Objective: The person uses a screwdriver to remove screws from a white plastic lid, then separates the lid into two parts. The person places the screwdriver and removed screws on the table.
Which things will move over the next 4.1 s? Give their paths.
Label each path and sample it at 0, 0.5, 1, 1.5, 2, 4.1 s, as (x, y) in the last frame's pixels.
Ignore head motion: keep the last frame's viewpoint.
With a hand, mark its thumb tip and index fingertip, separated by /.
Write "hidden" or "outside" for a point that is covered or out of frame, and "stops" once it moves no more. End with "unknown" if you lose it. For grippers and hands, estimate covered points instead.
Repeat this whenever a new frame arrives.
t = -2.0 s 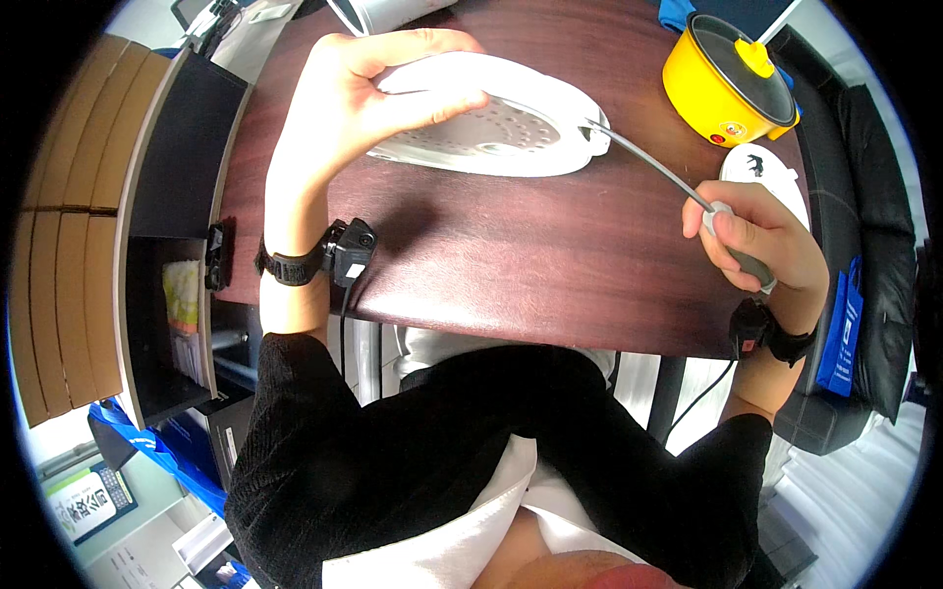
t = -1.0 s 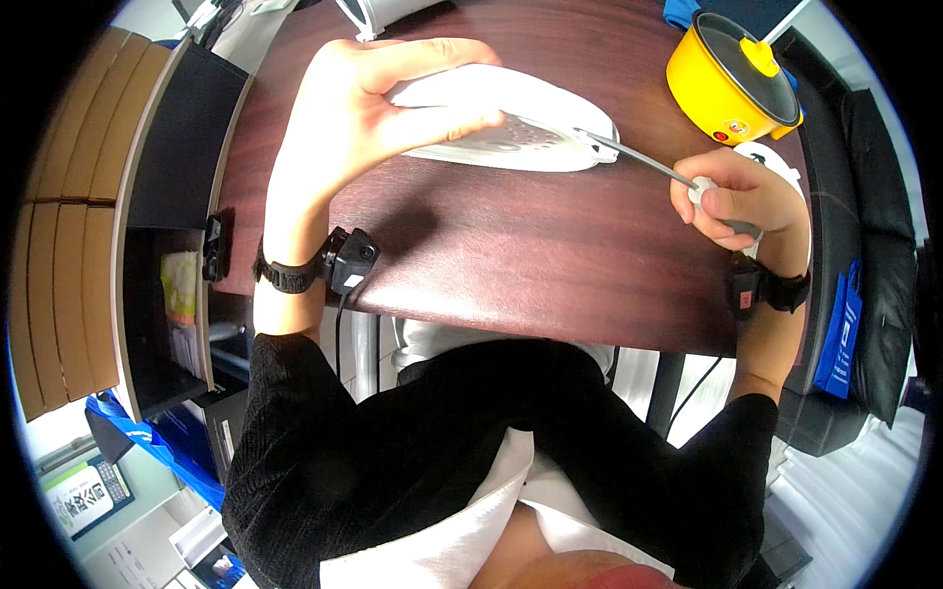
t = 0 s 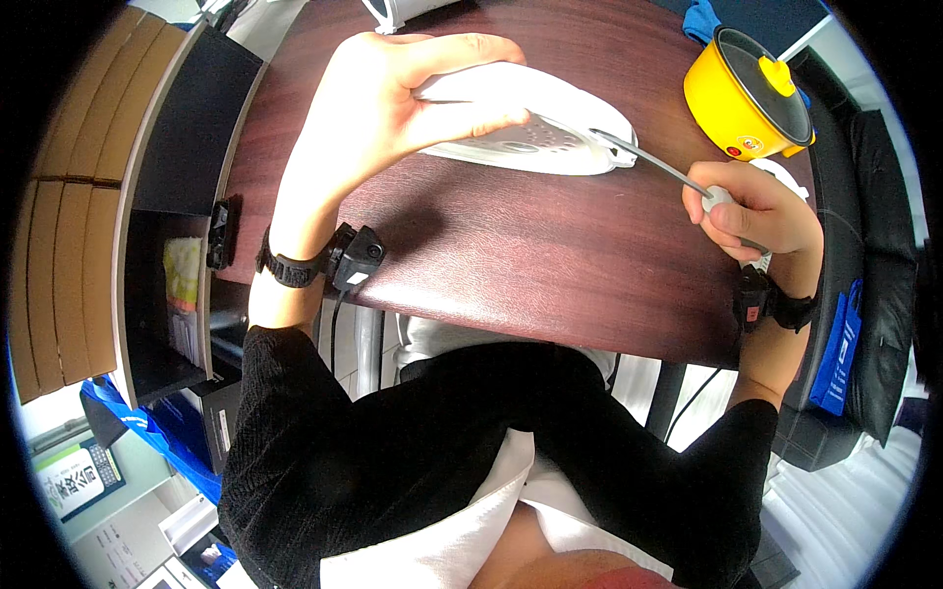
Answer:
gray-handled screwdriver: (712, 196) (709, 195) (715, 179) (724, 176) (710, 199) (672, 225)
white outer lid with handle: (523, 93) (522, 89) (518, 89) (520, 96) (518, 99) (514, 155)
left hand: (512, 123)/(513, 63) (511, 122)/(510, 60) (508, 118)/(502, 71) (506, 120)/(504, 77) (507, 127)/(501, 77) (485, 152)/(494, 100)
right hand: (705, 210)/(704, 222) (699, 210)/(700, 219) (707, 201)/(710, 211) (725, 200)/(723, 208) (704, 211)/(709, 226) (662, 214)/(711, 264)

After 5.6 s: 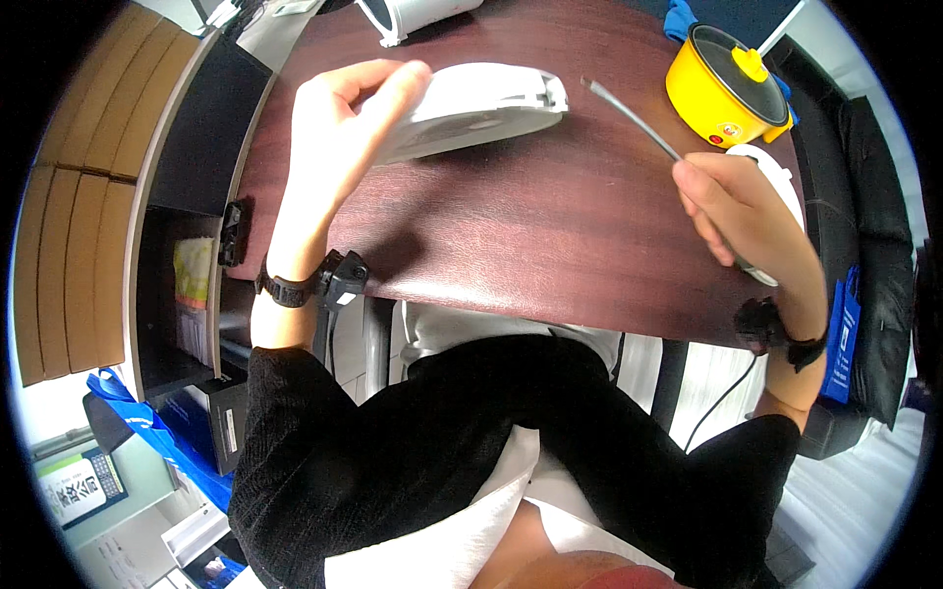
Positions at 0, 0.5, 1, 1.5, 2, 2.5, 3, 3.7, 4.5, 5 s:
gray-handled screwdriver: (684, 165) (635, 104) (646, 111) (645, 156) (606, 153) (618, 156) (616, 157) (616, 159) (617, 159) (624, 174)
white outer lid with handle: (464, 88) (565, 78) (558, 111) (523, 93) (466, 82) (478, 82) (485, 80) stops
inner lid with dimpled metal plate: (469, 133) (572, 111) hidden hidden hidden hidden hidden hidden hidden hidden
left hand: (420, 77)/(421, 77) (549, 83)/(549, 58) (515, 96)/(510, 87) (484, 73)/(471, 67) (438, 69)/(423, 72) (445, 65)/(424, 66) (445, 58)/(441, 71) (445, 59)/(444, 70) (446, 58)/(444, 70) (455, 61)/(448, 70)
right hand: (670, 171)/(697, 216) (632, 67)/(613, 89) (641, 89)/(628, 111) (629, 152)/(625, 159) (599, 162)/(597, 163) (610, 160)/(598, 153) (616, 158)/(596, 153) (618, 160)/(595, 153) (618, 160)/(597, 155) (624, 177)/(600, 171)

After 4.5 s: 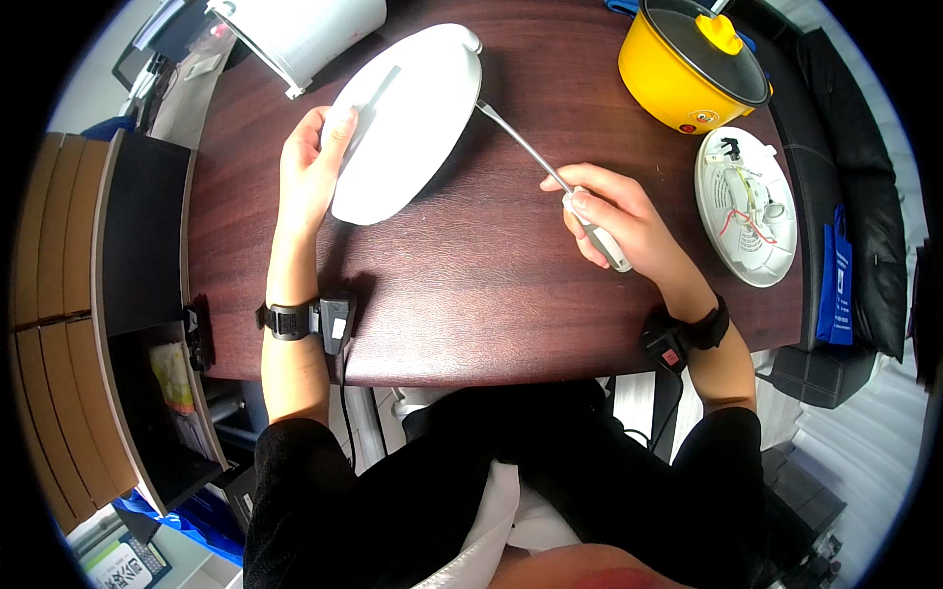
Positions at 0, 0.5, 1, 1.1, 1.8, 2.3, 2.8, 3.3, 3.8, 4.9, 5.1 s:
gray-handled screwdriver: (572, 196) (582, 213) (588, 226) (584, 225) (563, 211) (568, 192) (522, 265) (566, 218) (573, 219) (562, 210) (551, 213)
white outer lid with handle: (404, 122) (408, 127) (409, 140) (405, 142) (397, 128) (406, 129) (428, 166) (399, 140) stops
left hand: (350, 113)/(354, 123) (360, 116)/(359, 122) (377, 121)/(365, 114) (378, 122)/(365, 115) (366, 120)/(354, 119) (373, 123)/(353, 108) (395, 136)/(382, 137) (361, 119)/(363, 132) (359, 120)/(359, 132) (359, 121)/(349, 110) (360, 121)/(354, 114)
right hand: (573, 198)/(546, 194) (582, 218)/(553, 212) (588, 231)/(563, 229) (585, 232)/(562, 230) (566, 218)/(544, 216) (570, 194)/(550, 195) (526, 275)/(504, 262) (561, 237)/(538, 221) (568, 232)/(545, 220) (552, 222)/(532, 217) (544, 226)/(519, 218)

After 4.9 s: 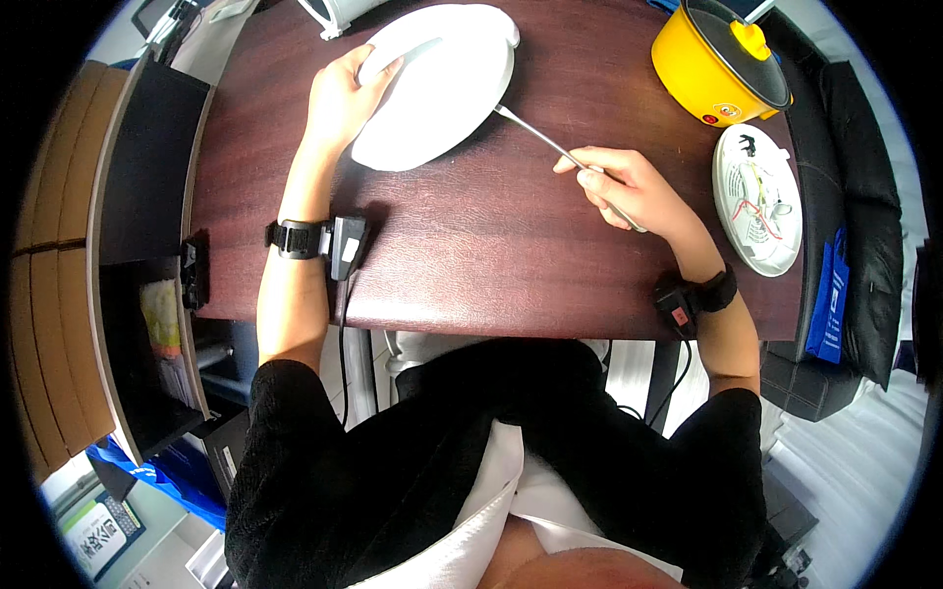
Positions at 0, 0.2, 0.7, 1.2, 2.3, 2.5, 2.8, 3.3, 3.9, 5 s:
gray-handled screwdriver: (588, 171) (578, 171) (589, 188) (562, 189) (538, 179) (554, 175) (580, 165) (605, 154) (602, 156) (593, 158)
white outer lid with handle: (433, 87) (435, 86) (440, 104) (437, 113) (431, 88) (402, 79) (373, 93) (296, 135) (266, 151) (247, 144)
inner lid with dimpled metal plate: hidden hidden hidden hidden (457, 156) (434, 113) stops
small white ring: hidden hidden hidden hidden hidden hidden hidden (396, 44) (396, 44) (392, 19)
left hand: (398, 64)/(386, 55) (399, 63)/(391, 59) (412, 81)/(404, 70) (411, 87)/(403, 71) (386, 63)/(370, 53) (357, 60)/(340, 54) (336, 77)/(318, 67) (279, 125)/(259, 125) (251, 145)/(230, 149) (405, 32)/(393, 9)
right hand: (578, 180)/(558, 174) (571, 181)/(547, 173) (579, 197)/(560, 200) (555, 193)/(553, 209) (515, 185)/(569, 193) (529, 183)/(579, 200) (567, 165)/(593, 194) (601, 146)/(593, 170) (599, 151)/(590, 172) (595, 157)/(586, 174)

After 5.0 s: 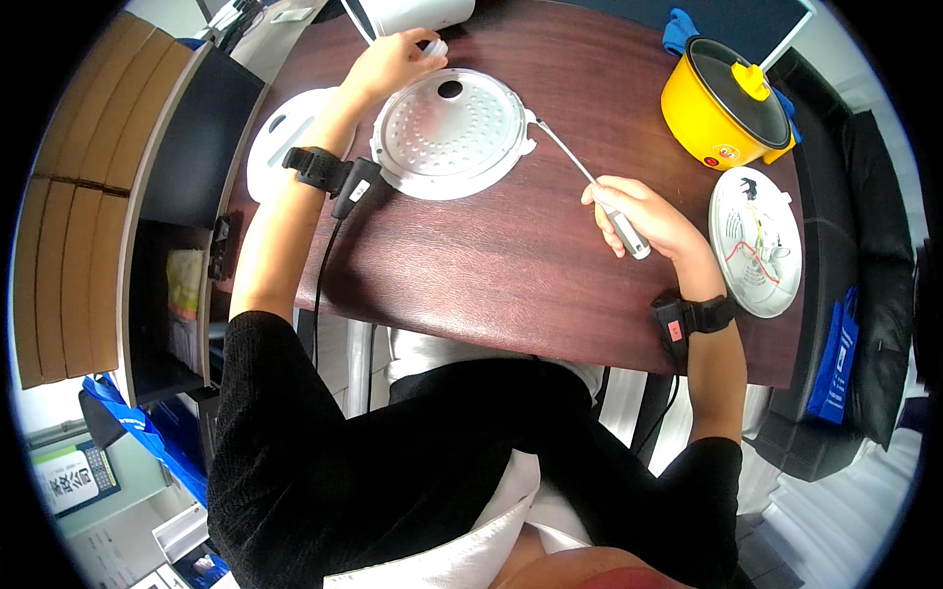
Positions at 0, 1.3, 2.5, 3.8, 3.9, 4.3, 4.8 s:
gray-handled screwdriver: (600, 193) (621, 169) (658, 163) (648, 153) stops
inner lid with dimpled metal plate: (451, 133) (451, 133) (503, 135) (496, 152) stops
small white ring: (433, 49) (543, 74) stops
left hand: (444, 62)/(436, 39) (461, 76)/(456, 69) (484, 68)/(471, 46) (447, 96)/(454, 85) stops
right hand: (597, 190)/(589, 206) (608, 162)/(601, 173) (646, 168)/(657, 159) (784, 268)/(785, 268) (781, 270)/(784, 269) (761, 266)/(767, 269) (759, 263)/(767, 267)

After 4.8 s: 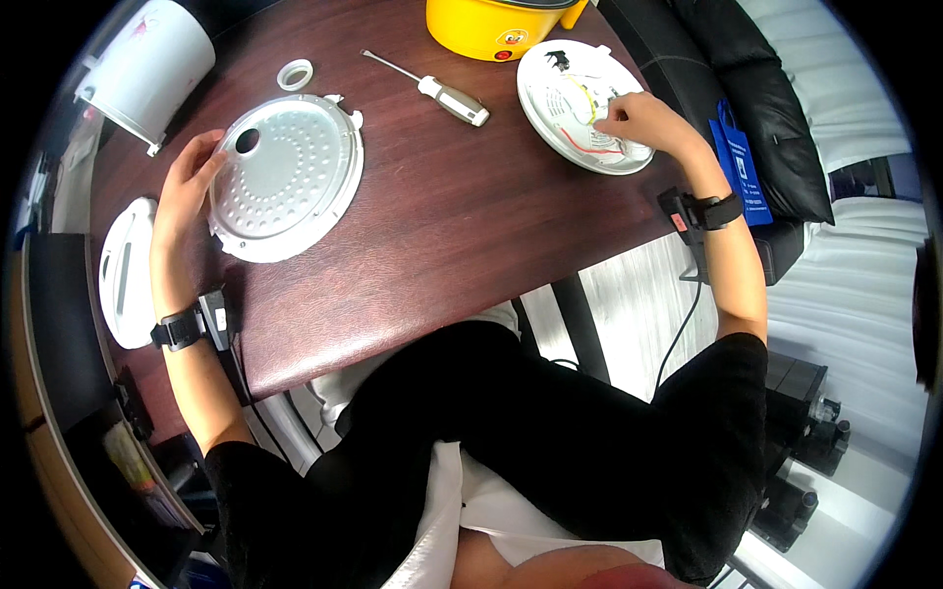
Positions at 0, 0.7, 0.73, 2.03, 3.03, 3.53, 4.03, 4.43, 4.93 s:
right hand: (605, 127)/(618, 126) (611, 125)/(628, 124) (612, 126)/(630, 124) (486, 68)/(509, 75) (645, 106)/(640, 102) (636, 114)/(634, 112) (634, 98)/(632, 93) (629, 95)/(628, 98) (623, 92)/(620, 88)

